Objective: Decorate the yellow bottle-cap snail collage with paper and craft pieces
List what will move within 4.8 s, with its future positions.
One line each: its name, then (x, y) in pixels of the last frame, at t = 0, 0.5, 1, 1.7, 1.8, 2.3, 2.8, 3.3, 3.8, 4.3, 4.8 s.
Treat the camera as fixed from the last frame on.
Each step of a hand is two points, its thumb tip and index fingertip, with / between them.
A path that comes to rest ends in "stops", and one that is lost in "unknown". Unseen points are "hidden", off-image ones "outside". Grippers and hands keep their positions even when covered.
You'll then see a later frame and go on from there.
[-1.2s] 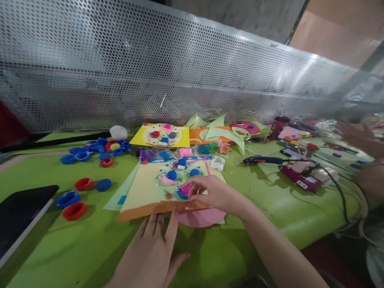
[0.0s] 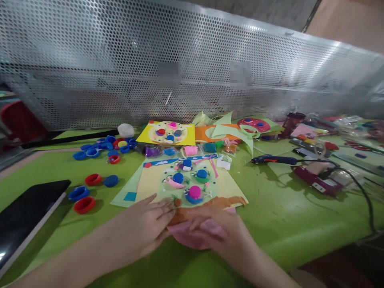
pale yellow bottle-cap snail collage: (185, 184) (185, 187) (181, 186) (180, 186) (181, 187) (181, 186) (181, 187) (180, 186) (180, 186) (180, 187) (177, 199)
left hand: (165, 221)/(177, 213) (173, 199)/(178, 179) (166, 185)/(173, 171) (167, 189)/(171, 171) (167, 189)/(171, 171) (167, 188)/(172, 171) (167, 189)/(172, 171) (168, 189)/(172, 171) (167, 189)/(171, 171) (167, 191)/(170, 171) (164, 201)/(173, 175)
right hand: (194, 232)/(184, 218) (191, 211)/(178, 195) (200, 217)/(183, 202) (201, 219)/(183, 200) (203, 218)/(186, 198) (215, 214)/(204, 185) (208, 234)/(191, 205) (214, 253)/(194, 212) (213, 243)/(195, 201) (218, 217)/(209, 186) (214, 242)/(203, 205)

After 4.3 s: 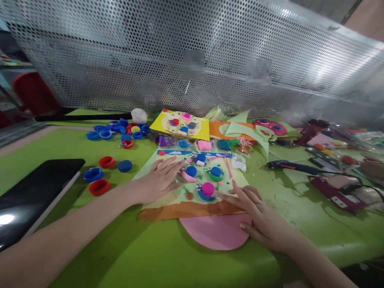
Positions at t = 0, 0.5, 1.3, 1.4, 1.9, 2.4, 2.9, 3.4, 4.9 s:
pale yellow bottle-cap snail collage: (197, 181) (194, 193) (197, 188) (198, 187) (197, 190) stops
left hand: (182, 183)/(184, 163) (179, 193)/(190, 168) (198, 231)/(222, 210) (197, 226)/(219, 199) (190, 185)/(190, 156) (194, 185)/(192, 161) (194, 190)/(194, 164) (195, 196)/(193, 166) (192, 199)/(193, 170)
right hand: (237, 219)/(233, 185) (232, 243)/(225, 205) (276, 223)/(268, 203) (271, 222)/(267, 200) (267, 211)/(264, 193) (262, 215)/(261, 197) (271, 205)/(271, 191) (226, 236)/(214, 218) (238, 241)/(218, 235)

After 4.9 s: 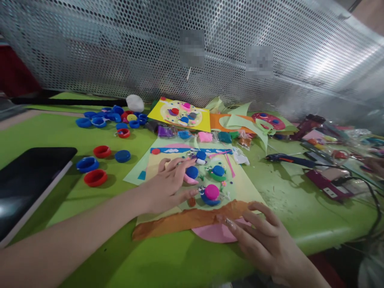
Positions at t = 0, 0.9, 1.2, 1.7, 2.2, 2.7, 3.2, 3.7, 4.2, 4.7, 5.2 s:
pale yellow bottle-cap snail collage: (198, 183) (198, 184) (198, 183) (198, 182) (199, 182) (200, 184) (192, 167) (191, 161) (196, 159) (192, 160) (190, 161)
round pink paper: (216, 232) (216, 232) (216, 232) (216, 232) (216, 232) (216, 232) (205, 203) (206, 198) (209, 199) (207, 201) (212, 198)
left hand: (195, 190)/(194, 161) (197, 190)/(196, 163) (197, 189)/(195, 163) (196, 190)/(195, 164) (197, 190)/(194, 164) (198, 191)/(197, 165) (187, 163)/(181, 145) (186, 167)/(183, 157) (178, 171)/(191, 155) (182, 168)/(186, 151) (182, 170)/(188, 150)
right hand: (242, 230)/(223, 224) (239, 225)/(224, 210) (254, 223)/(254, 202) (248, 228)/(230, 215) (249, 227)/(244, 205) (237, 225)/(250, 189) (215, 194)/(219, 161) (216, 188)/(212, 160) (227, 190)/(215, 170) (215, 202)/(205, 172) (213, 210)/(203, 177)

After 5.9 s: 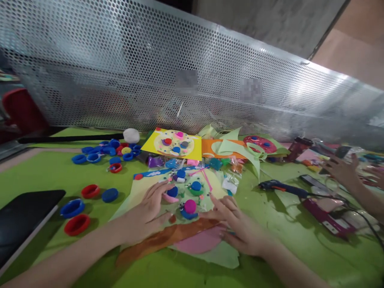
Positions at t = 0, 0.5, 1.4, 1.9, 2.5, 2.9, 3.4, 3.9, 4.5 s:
pale yellow bottle-cap snail collage: (178, 200) (178, 199) (175, 200) (173, 203) (173, 204) (170, 204) stops
small plastic bag of orange-brown clay: (236, 166) (236, 166) (237, 165) (237, 164) (243, 163) (205, 229) (213, 229) (204, 227) (188, 211)
left hand: (170, 210)/(174, 186) (169, 212)/(175, 186) (168, 212)/(171, 186) (164, 201)/(170, 197) (147, 185)/(153, 173) (216, 253)/(212, 258) unknown
right hand: (217, 231)/(210, 197) (212, 245)/(199, 209) unknown

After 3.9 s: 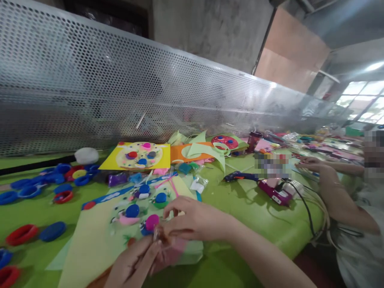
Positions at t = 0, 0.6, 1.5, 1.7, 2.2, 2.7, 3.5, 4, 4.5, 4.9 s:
small plastic bag of orange-brown clay: (162, 235) (143, 224) (152, 229) (152, 231) (159, 235) (166, 242) (177, 262) (181, 259) (183, 262) (183, 271)
right hand: (170, 235)/(168, 239) (159, 243)/(161, 243) (171, 229)/(168, 229) (173, 211)/(176, 209) (174, 196)/(172, 198) (159, 212)/(156, 211) (154, 223)/(153, 218) (161, 213)/(158, 214) (157, 220)/(157, 218) (152, 229)/(151, 223)

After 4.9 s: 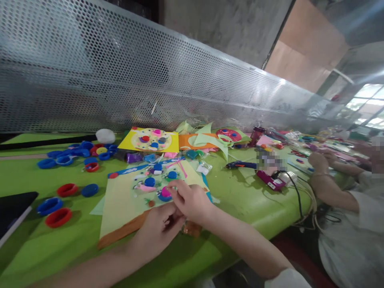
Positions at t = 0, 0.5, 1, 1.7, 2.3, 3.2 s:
small plastic bag of orange-brown clay: (190, 227) (221, 172) (210, 162) stops
small piece of orange-brown clay: hidden hidden (197, 192) (176, 203) (171, 203) (169, 206)
left hand: (182, 215)/(178, 225) (137, 167)/(137, 179) (139, 172)/(134, 183) (140, 173)/(132, 183) (141, 173)/(136, 184) (141, 174)/(136, 183)
right hand: (170, 190)/(167, 188) (213, 149)/(213, 152) (182, 188)/(180, 189) (177, 205)/(168, 196) (184, 209)/(166, 201) (183, 212)/(166, 202)

